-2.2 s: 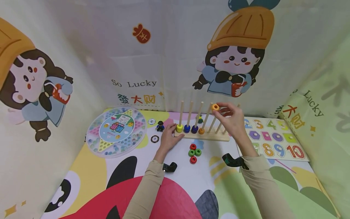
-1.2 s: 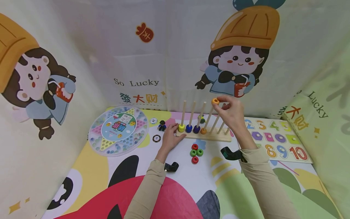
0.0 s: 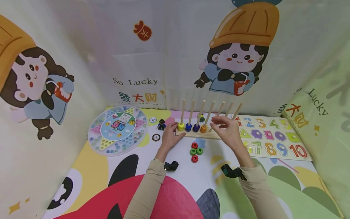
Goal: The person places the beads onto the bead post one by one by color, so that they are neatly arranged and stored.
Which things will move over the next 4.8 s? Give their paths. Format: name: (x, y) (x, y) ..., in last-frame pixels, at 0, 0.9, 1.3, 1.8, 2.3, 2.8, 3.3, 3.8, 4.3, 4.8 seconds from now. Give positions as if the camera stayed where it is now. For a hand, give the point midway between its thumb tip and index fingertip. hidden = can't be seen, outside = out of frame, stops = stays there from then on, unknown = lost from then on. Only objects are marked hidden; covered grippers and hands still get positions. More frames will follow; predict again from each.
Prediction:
green ring bead: (200, 151) (200, 151) (200, 151) (210, 136) (224, 112) (226, 101) (221, 107) (211, 130) stops
right hand: (212, 122) (201, 151) (200, 153) (211, 137) (226, 113) (228, 101) (226, 102) (226, 104) (212, 123) (195, 145)

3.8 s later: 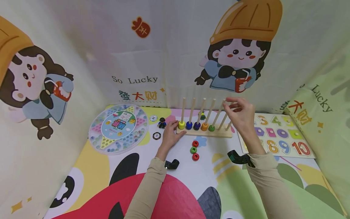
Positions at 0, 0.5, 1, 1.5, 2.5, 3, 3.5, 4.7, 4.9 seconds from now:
green ring bead: (193, 150) (193, 150) (193, 150) (193, 150) (194, 144) (209, 125) (227, 101) (213, 126) (213, 126)
right hand: (227, 102) (213, 122) (196, 143) (195, 145) (194, 145) (208, 127) (227, 102) stops

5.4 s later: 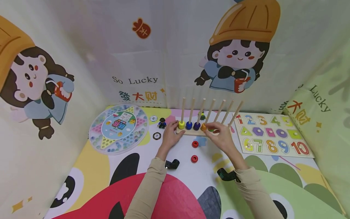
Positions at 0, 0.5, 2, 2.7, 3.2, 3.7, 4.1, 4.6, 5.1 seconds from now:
red ring bead: (195, 144) (195, 144) (217, 133) (237, 103) (235, 98) (220, 129) stops
right hand: (206, 129) (196, 146) (218, 134) (238, 103) (238, 98) (239, 100) (234, 108) (213, 133) (196, 152)

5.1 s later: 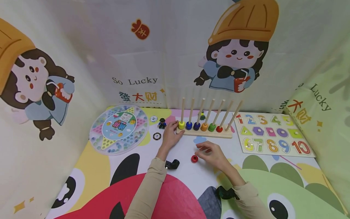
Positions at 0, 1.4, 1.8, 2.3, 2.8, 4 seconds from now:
red ring bead: (195, 159) (203, 151) (207, 148) (213, 143) (219, 135) (238, 103)
right hand: (196, 152) (201, 153) (206, 150) (212, 144) (218, 136) (238, 104)

